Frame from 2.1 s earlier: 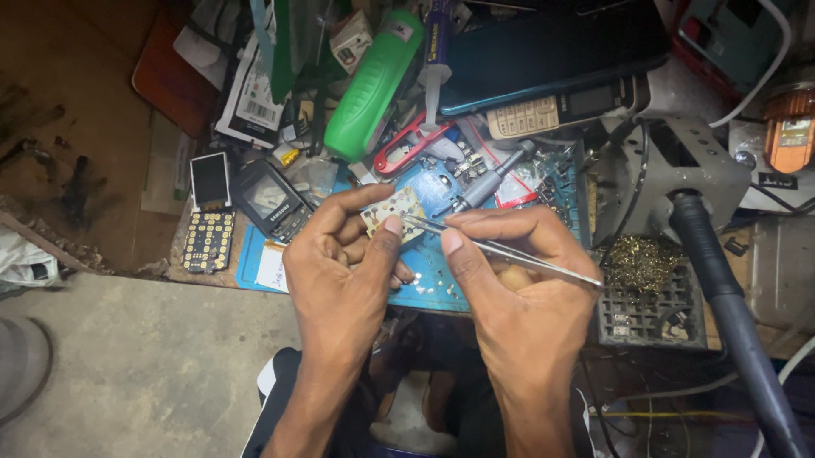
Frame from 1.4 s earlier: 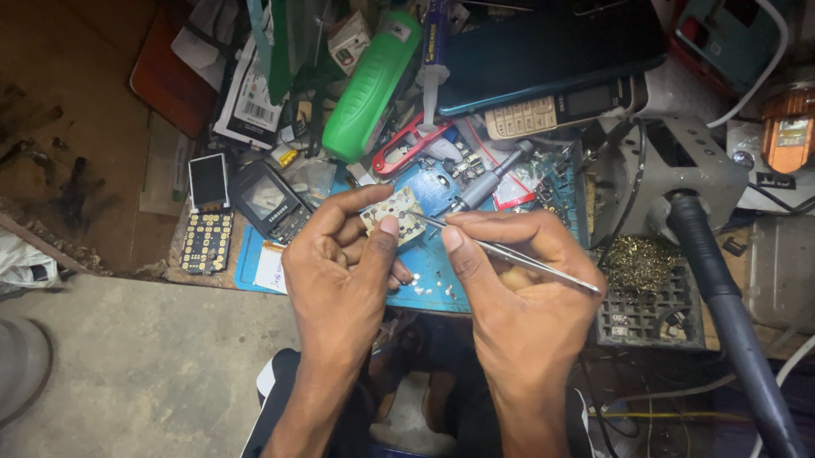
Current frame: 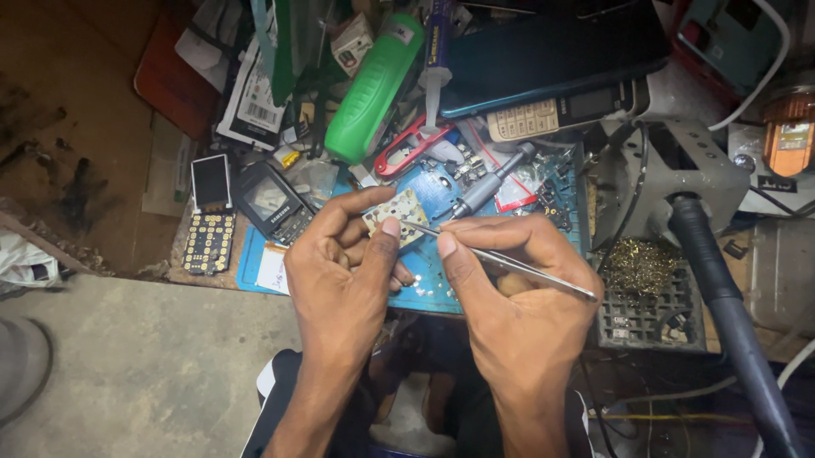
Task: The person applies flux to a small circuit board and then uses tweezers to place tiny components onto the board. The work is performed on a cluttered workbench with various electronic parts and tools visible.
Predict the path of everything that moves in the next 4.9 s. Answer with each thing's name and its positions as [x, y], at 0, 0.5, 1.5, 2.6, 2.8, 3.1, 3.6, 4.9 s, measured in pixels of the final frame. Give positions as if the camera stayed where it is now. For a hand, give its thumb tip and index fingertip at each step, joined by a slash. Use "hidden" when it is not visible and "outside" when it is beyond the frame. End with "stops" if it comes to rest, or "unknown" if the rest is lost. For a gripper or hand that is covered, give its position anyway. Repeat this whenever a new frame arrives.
metal tweezers: [499, 258] [504, 257] [523, 260] [510, 280] [509, 281] [510, 279] [511, 276] [527, 259]
right hand: [448, 242]/[465, 236] [454, 238]/[470, 235] [468, 241]/[487, 238] [454, 284]/[460, 272] [455, 284]/[460, 274] [457, 281]/[461, 273] [456, 274]/[465, 270] [471, 240]/[496, 232]

